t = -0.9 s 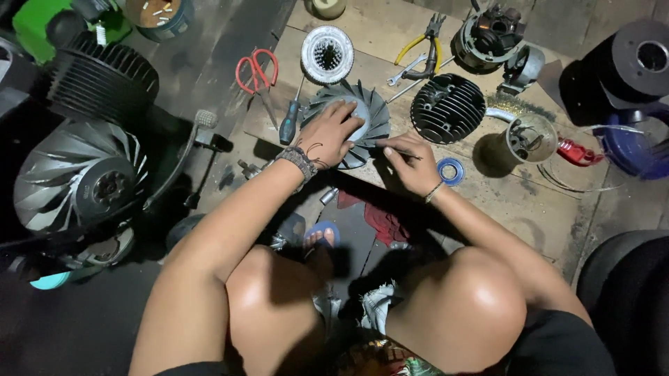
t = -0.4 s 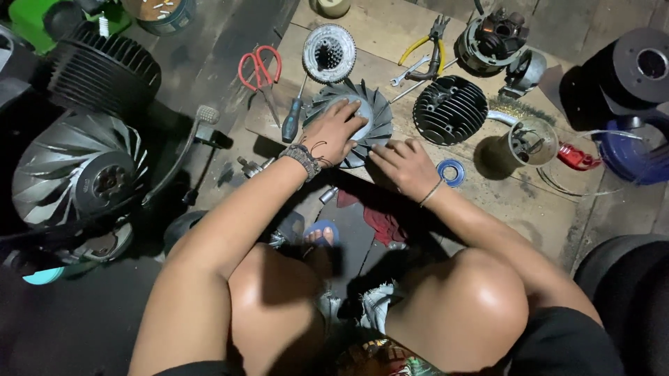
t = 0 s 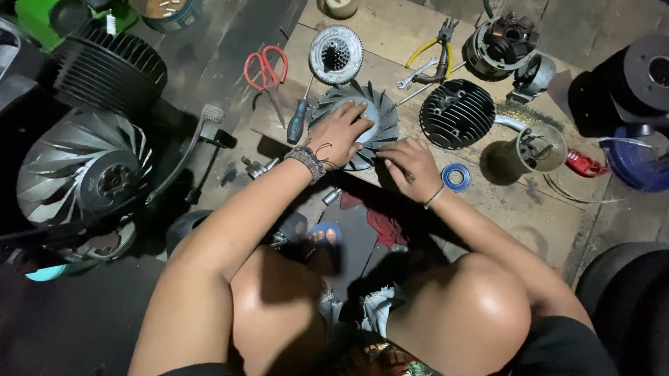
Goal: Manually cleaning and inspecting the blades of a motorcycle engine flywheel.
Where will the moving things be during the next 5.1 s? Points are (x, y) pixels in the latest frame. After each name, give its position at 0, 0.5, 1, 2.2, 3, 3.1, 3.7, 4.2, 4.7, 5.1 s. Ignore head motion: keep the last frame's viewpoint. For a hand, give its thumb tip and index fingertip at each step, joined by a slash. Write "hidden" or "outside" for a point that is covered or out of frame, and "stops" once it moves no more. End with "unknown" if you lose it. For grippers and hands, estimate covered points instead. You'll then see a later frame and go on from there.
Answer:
right hand: (386, 160)/(378, 155) (386, 166)/(375, 157) (386, 158)/(383, 150) (388, 154)/(379, 149) (401, 141)/(390, 145) (409, 146)/(397, 146) (389, 154)/(382, 147) (372, 170)/(374, 166) (390, 167)/(386, 160) (377, 155)/(379, 155)

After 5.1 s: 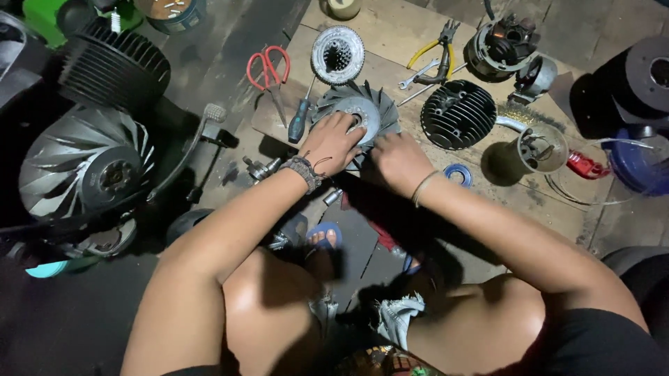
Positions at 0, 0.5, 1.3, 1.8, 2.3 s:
right hand: (377, 158)/(379, 157) (393, 136)/(388, 137) (389, 172)/(383, 164) (384, 172)/(385, 168) (381, 147)/(381, 147)

